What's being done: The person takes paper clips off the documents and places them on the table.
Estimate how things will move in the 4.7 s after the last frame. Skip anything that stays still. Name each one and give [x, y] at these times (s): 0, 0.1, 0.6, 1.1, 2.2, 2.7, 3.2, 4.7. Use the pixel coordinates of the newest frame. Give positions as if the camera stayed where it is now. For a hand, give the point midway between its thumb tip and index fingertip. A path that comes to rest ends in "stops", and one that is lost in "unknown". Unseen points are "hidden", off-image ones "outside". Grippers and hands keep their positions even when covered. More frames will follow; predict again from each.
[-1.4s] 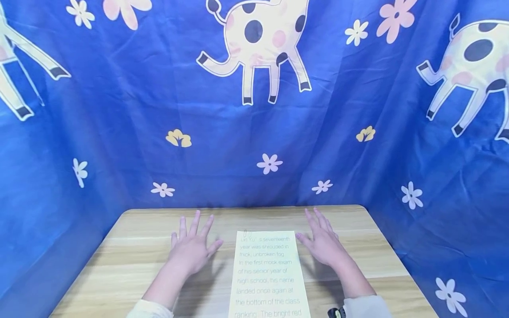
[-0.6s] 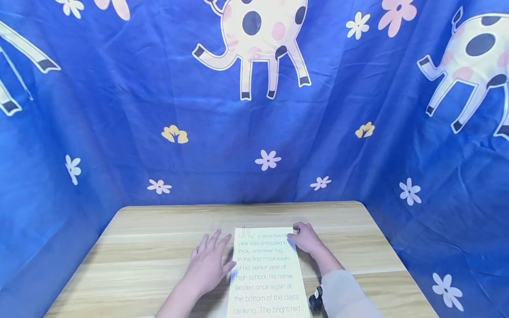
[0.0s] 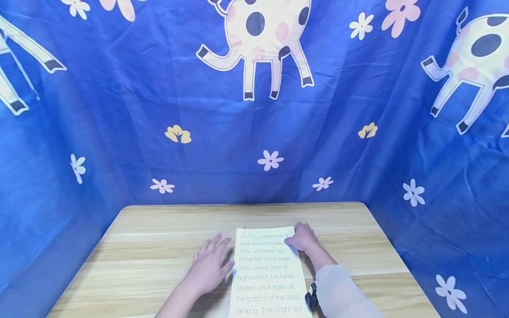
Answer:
left hand: [218, 251] [218, 250] [223, 241] [224, 232] [237, 224] [237, 228] stops

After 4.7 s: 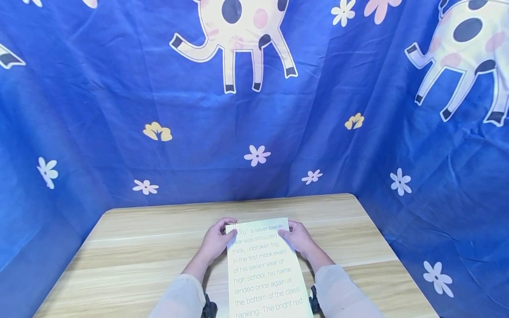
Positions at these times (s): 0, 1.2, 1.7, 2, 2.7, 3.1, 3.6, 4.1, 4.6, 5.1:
red paper clip: [234, 226] [231, 225] [229, 225] [228, 223] [224, 224] [215, 224] [209, 227] [207, 228] stops
left hand: [223, 227] [220, 225] [219, 224] [217, 223] [212, 225] [202, 226] [196, 230] stops

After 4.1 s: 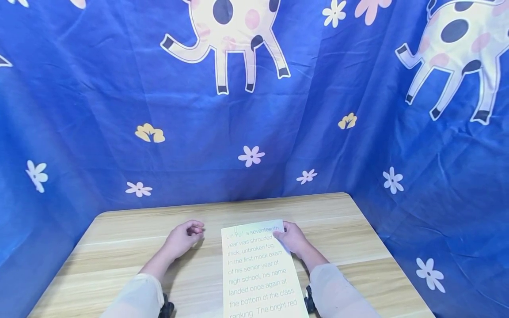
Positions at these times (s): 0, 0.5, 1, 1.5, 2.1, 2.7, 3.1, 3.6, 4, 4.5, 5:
left hand: [190, 233] [189, 235] [188, 235] [189, 234] [183, 231] [170, 215] [185, 214] [213, 226] [220, 229] stops

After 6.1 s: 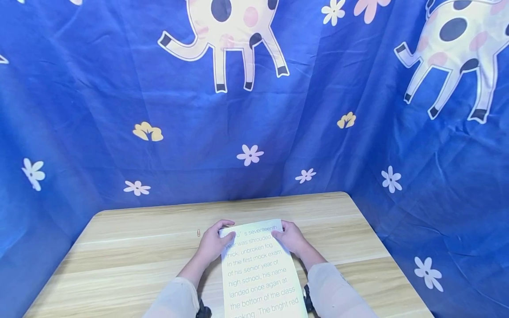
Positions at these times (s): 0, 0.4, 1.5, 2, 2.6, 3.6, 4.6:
yellow paper clip: [233, 228] [231, 228] [228, 226] [227, 226] [226, 225] [204, 219] [206, 228]
left hand: [220, 230] [219, 229] [215, 226] [215, 226] [213, 227] [192, 221] [194, 233]

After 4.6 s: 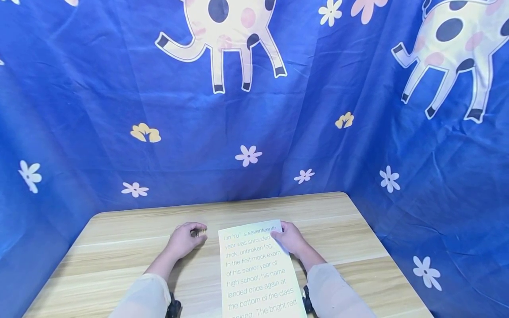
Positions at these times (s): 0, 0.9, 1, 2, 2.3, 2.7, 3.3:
yellow paper clip: [204, 229] [205, 226] [204, 226] hidden hidden [196, 222] [196, 222]
left hand: [192, 234] [193, 234] [193, 234] [190, 231] [184, 233] [173, 231] [177, 234]

